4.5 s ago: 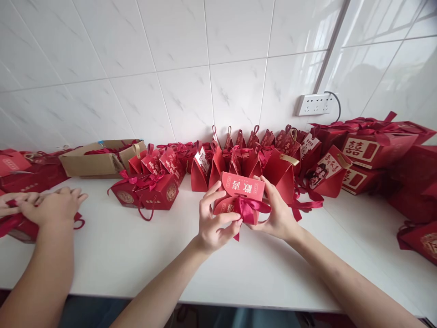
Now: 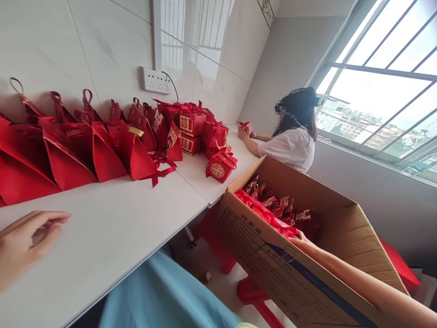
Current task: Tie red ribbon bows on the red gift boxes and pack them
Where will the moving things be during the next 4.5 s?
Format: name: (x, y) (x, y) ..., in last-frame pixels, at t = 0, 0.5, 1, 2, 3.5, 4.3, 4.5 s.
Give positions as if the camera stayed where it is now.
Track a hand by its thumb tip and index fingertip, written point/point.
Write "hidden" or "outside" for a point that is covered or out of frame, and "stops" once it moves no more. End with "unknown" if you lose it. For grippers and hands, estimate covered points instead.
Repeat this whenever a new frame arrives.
red gift box with gold emblem, bow and cord handle: outside outside outside outside (21, 222) (34, 219) (26, 221)

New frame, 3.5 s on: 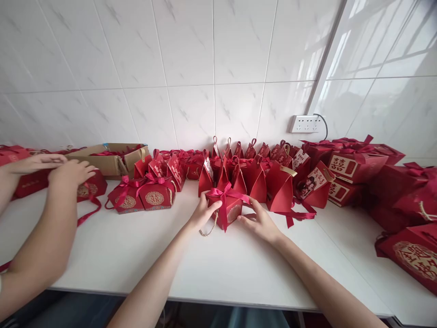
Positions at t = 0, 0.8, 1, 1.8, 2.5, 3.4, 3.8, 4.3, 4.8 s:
red gift box with gold emblem, bow and cord handle: (226, 206) (235, 209) (235, 209) (238, 210) (237, 207) (241, 207) (241, 207) (239, 205) (262, 192)
left hand: (220, 200)/(214, 193) (225, 203)/(221, 198) (224, 203)/(222, 203) (225, 203)/(221, 211) (233, 212)/(231, 213) (240, 224)/(242, 224) (239, 223)/(242, 224) (221, 199)/(219, 202) (242, 229)/(241, 199)
right hand: (238, 216)/(241, 196) (239, 231)/(247, 190) (266, 214)/(252, 201) (252, 202)/(257, 213) (238, 226)/(250, 189) (239, 227)/(259, 191) (239, 227)/(259, 191) (241, 224)/(259, 190) (278, 190)/(248, 192)

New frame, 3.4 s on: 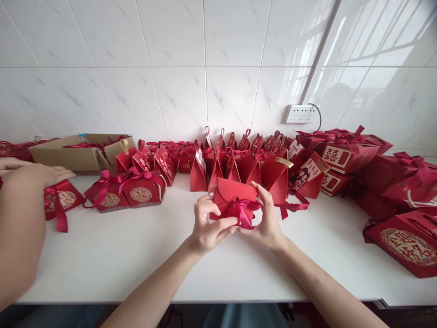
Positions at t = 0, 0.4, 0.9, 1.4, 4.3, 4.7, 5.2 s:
red gift box with gold emblem, bow and cord handle: (236, 202) (235, 202) (234, 200) (258, 185) hidden hidden hidden
left hand: (235, 221)/(237, 221) (234, 220)/(237, 220) (215, 194)/(212, 197) (237, 225)/(236, 193) unknown
right hand: (234, 223)/(255, 185) (234, 222)/(255, 184) (236, 219)/(255, 183) (274, 182)/(243, 186) (283, 237)/(289, 243) (221, 217)/(222, 223) (224, 219)/(224, 224)

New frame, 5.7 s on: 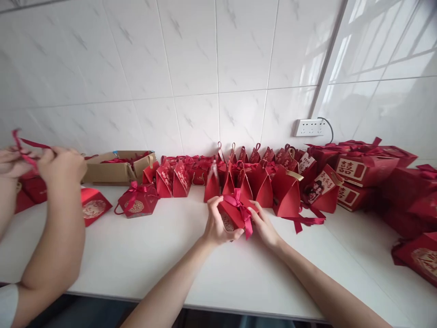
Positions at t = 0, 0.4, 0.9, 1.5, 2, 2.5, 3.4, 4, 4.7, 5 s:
red gift box with gold emblem and bow: (234, 213) (232, 217) (240, 205) (243, 210) (240, 212) stops
left hand: (243, 228)/(221, 197) (221, 204)/(213, 191) (234, 211)/(225, 204) (232, 209)/(225, 205) (228, 204)/(225, 211) (225, 204)/(223, 213) (233, 211)/(234, 209) (226, 206)/(226, 213) (226, 206)/(225, 209) (225, 210)/(229, 201)
right hand: (251, 205)/(245, 200) (241, 224)/(243, 197) (248, 217)/(253, 194) (256, 199)/(258, 207) (253, 201)/(257, 211) stops

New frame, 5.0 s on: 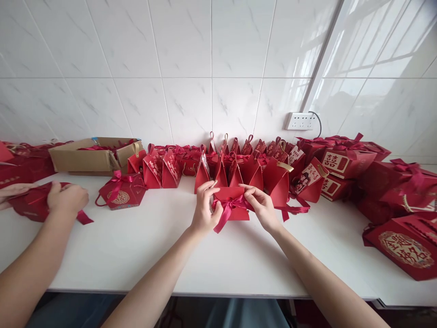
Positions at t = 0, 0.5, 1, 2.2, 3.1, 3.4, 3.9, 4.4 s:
left hand: (216, 201)/(220, 192) (229, 202)/(228, 204) (221, 195)/(221, 198) (221, 197)/(222, 199) (225, 200)/(223, 202) (229, 203)/(226, 205) (227, 202)/(226, 204) (217, 195)/(210, 197)
right hand: (245, 192)/(246, 200) (246, 192)/(244, 198) (236, 205)/(244, 217) (230, 224)/(226, 236) (245, 201)/(246, 221) (239, 200)/(247, 215) (238, 201)/(245, 212) (238, 198)/(241, 200)

